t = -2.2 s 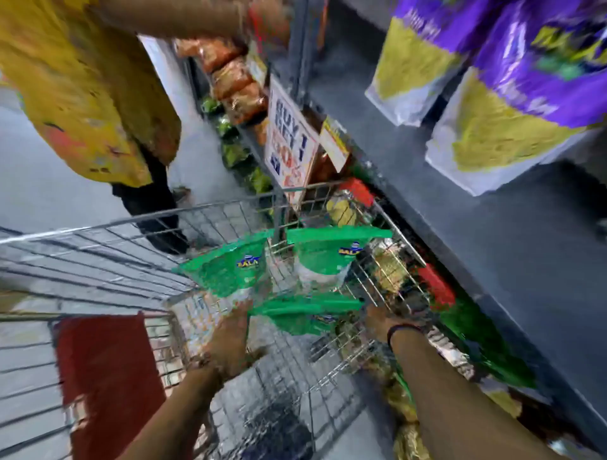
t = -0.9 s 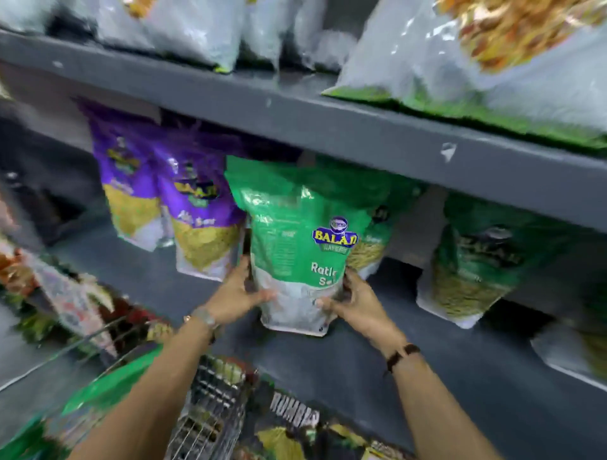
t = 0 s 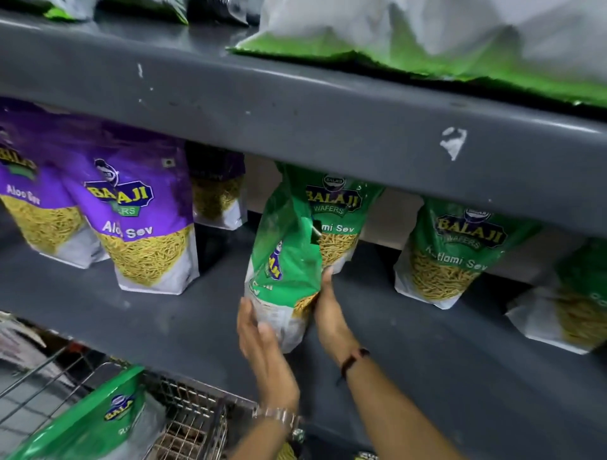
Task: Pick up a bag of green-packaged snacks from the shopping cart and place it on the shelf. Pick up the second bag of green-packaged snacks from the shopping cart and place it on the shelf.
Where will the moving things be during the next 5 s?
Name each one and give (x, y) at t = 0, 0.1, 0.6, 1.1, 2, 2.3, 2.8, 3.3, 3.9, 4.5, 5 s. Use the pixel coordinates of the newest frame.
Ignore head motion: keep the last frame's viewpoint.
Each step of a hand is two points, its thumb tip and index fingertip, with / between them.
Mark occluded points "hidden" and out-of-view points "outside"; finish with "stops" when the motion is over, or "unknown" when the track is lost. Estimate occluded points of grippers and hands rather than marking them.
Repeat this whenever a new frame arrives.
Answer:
green Balaji snack bag: (285, 266) (277, 250) (291, 240) (283, 260) stops
green Balaji snack bag: (92, 429) (92, 429) (92, 429) (92, 429) (54, 435) (130, 365) (455, 312) (465, 326) (473, 310) (452, 304) (452, 304)
left hand: (266, 318)/(251, 292) (249, 284)/(247, 263) (250, 274)/(251, 254) outside outside outside/(94, 400) (430, 354)/(413, 303) (396, 321)/(388, 297) (432, 362)/(380, 307) (318, 381)/(293, 345) outside
right hand: (326, 264)/(296, 254) (323, 281)/(295, 271) (320, 298)/(325, 270) (144, 412)/(123, 399) outside/(121, 386) (168, 458)/(200, 387) (464, 369)/(488, 337) (537, 370)/(479, 353) (566, 380)/(526, 332) (442, 446)/(463, 394) outside

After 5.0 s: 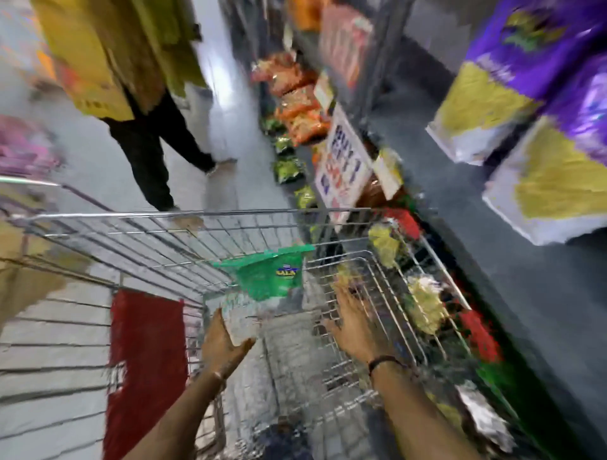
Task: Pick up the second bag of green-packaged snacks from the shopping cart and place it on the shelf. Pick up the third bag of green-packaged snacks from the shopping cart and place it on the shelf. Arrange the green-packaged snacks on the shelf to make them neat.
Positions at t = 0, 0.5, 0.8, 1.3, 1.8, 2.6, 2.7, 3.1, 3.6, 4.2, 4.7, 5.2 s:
green Balaji snack bag: (267, 275) (275, 281) (363, 275) hidden hidden hidden hidden hidden hidden hidden hidden hidden
left hand: (263, 335)/(230, 310) (272, 306)/(257, 290) (336, 314)/(313, 276) unknown
right hand: (333, 317)/(334, 281) (292, 304)/(296, 281) (373, 319)/(389, 284) unknown

